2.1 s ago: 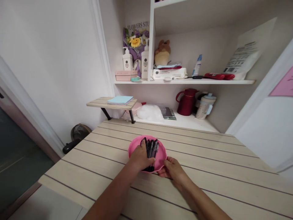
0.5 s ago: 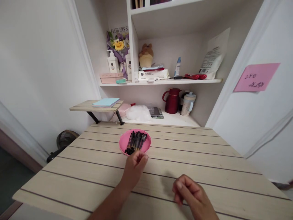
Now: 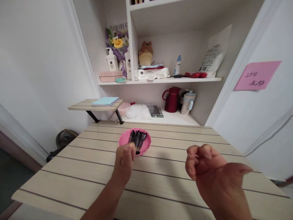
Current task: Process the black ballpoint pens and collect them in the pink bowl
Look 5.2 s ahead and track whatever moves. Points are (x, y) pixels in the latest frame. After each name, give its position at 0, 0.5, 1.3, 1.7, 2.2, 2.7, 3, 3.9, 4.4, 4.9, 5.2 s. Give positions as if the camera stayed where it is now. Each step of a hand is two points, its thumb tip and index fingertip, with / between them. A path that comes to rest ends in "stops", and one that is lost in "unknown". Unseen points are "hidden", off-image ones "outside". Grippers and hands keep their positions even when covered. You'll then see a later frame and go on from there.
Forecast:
black ballpoint pen: hidden hidden hidden hidden hidden (169, 162) (170, 164) (167, 169) (166, 167) stops
clear and black pen cap: hidden hidden hidden hidden hidden (174, 152) (177, 152) (180, 151) (179, 150) (177, 156) (178, 156)
left hand: (124, 146)/(130, 161) (125, 139)/(129, 155) (132, 129)/(131, 143) (136, 130)/(134, 142) (141, 140)/(140, 142) (173, 162)/(170, 164) (175, 162)/(172, 167) (172, 162)/(174, 165) (170, 158)/(171, 161) stops
right hand: (252, 168)/(206, 160) (240, 150)/(209, 152) (200, 131)/(190, 138) (184, 134)/(181, 142) (166, 146)/(166, 153) (173, 145)/(171, 149) (175, 145)/(174, 150) (179, 144)/(177, 148) (172, 147)/(172, 152) (172, 147)/(170, 150) (174, 147)/(171, 149)

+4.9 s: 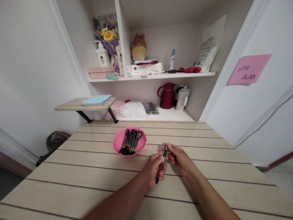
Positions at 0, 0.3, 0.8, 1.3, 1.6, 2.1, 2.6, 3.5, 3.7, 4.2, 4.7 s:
black ballpoint pen: (162, 166) (161, 166) (162, 166) (161, 166) (162, 165) (163, 164) (162, 165) (195, 134) (207, 134) (205, 136) (203, 136)
clear and black pen cap: (173, 154) (174, 154) (177, 148) (199, 134) (198, 130) (199, 130) (199, 134) (197, 137) stops
left hand: (164, 156)/(166, 159) (165, 157)/(167, 160) (164, 157)/(167, 160) (164, 156)/(167, 159) (164, 156)/(167, 161) (164, 156)/(168, 161) (164, 155)/(168, 160) (183, 139)/(180, 138) (178, 151)/(176, 150) (161, 162)/(162, 161) (132, 141)/(129, 138)
right hand: (168, 146)/(166, 149) (169, 145)/(166, 148) (169, 146)/(168, 148) (193, 135)/(194, 137) (196, 131)/(197, 133) (196, 130)/(198, 129) (198, 136)/(198, 136) (199, 143)/(201, 148) (211, 140)/(212, 145) (208, 141)/(210, 143) (204, 148)/(203, 150)

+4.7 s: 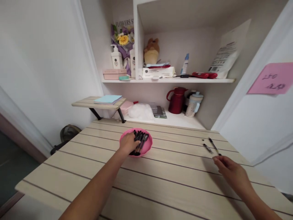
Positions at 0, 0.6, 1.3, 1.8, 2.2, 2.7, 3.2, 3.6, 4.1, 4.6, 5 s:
black ballpoint pen: hidden (156, 146) (188, 180) (192, 183) (191, 176) (189, 171) (187, 169) (187, 169) (187, 172) stops
clear and black pen cap: hidden (162, 136) (194, 160) (207, 158) (201, 147) (191, 141) stops
left hand: (138, 141)/(135, 139) (156, 150)/(155, 151) (190, 172)/(194, 177) (195, 175)/(197, 173) (192, 169)/(194, 167) (188, 163)/(190, 163) (187, 162)/(187, 161) (189, 161)/(187, 162) (188, 160)/(187, 165) stops
right hand: (215, 160)/(214, 162) (179, 160)/(178, 163) (197, 152)/(189, 152) (208, 149)/(198, 151) (204, 151)/(201, 151) (193, 143)/(194, 143) (187, 141)/(190, 142) (189, 147)/(185, 156) (189, 149)/(185, 155) (190, 150)/(184, 154) (188, 152)/(186, 156)

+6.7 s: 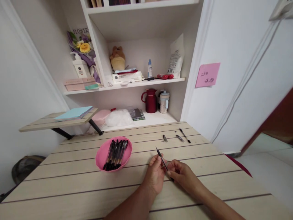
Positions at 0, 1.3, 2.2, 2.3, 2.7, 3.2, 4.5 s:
black ballpoint pen: (164, 164) (171, 141) stops
black ballpoint pen: hidden hidden hidden hidden hidden (150, 170) (150, 161)
clear and black pen cap: hidden hidden hidden hidden hidden (147, 166) (148, 142)
left hand: (160, 157)/(161, 155) (152, 156)/(151, 152) (112, 156)/(104, 155) (108, 152)/(103, 156) (106, 150)/(102, 148) (155, 171)/(150, 172) (149, 154)/(149, 154)
right hand: (167, 174)/(171, 174) (165, 160)/(166, 162) (143, 167)/(142, 170) (142, 168)/(141, 170) (142, 168)/(141, 169) (155, 149)/(152, 151) (151, 144)/(153, 144)

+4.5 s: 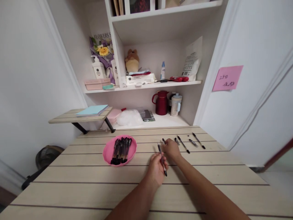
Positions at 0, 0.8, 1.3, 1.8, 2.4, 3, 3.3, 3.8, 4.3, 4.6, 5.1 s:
black ballpoint pen: (163, 161) (164, 162) (162, 165) (162, 164) (162, 165) (164, 163) (162, 162) (162, 162) (161, 159) (163, 156) (170, 145)
small pen tip cone: hidden hidden hidden hidden hidden (173, 140) (171, 141) (167, 141) (164, 141) stops
left hand: (162, 154)/(162, 154) (165, 153)/(164, 156) (163, 152)/(164, 156) (164, 153)/(165, 157) (164, 153)/(165, 157) (165, 154)/(167, 157) (163, 155)/(165, 155) (163, 154)/(164, 155) (161, 152)/(161, 150) stops
right hand: (163, 145)/(164, 145) (162, 143)/(164, 150) (163, 144)/(162, 149) (163, 144)/(161, 148) (163, 144)/(163, 148) (173, 140)/(171, 141) (168, 141)/(168, 143) (161, 138)/(162, 140) (165, 139)/(165, 145) (166, 163)/(170, 168) (172, 148)/(170, 149)

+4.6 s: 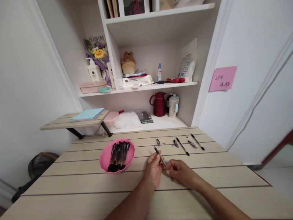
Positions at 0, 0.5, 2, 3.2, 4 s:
black ballpoint pen: (163, 161) (168, 148) (165, 147) stops
black ballpoint pen: hidden hidden hidden (159, 186) (152, 178)
clear and black pen cap: hidden hidden hidden (163, 164) (158, 150)
left hand: (159, 156)/(159, 153) (160, 157)/(160, 154) (122, 159)/(123, 161) (164, 175)/(164, 180) (153, 167)/(156, 168)
right hand: (166, 168)/(170, 173) (171, 151)/(169, 152) (161, 180)/(160, 184) (162, 160)/(162, 167) (158, 153)/(158, 150)

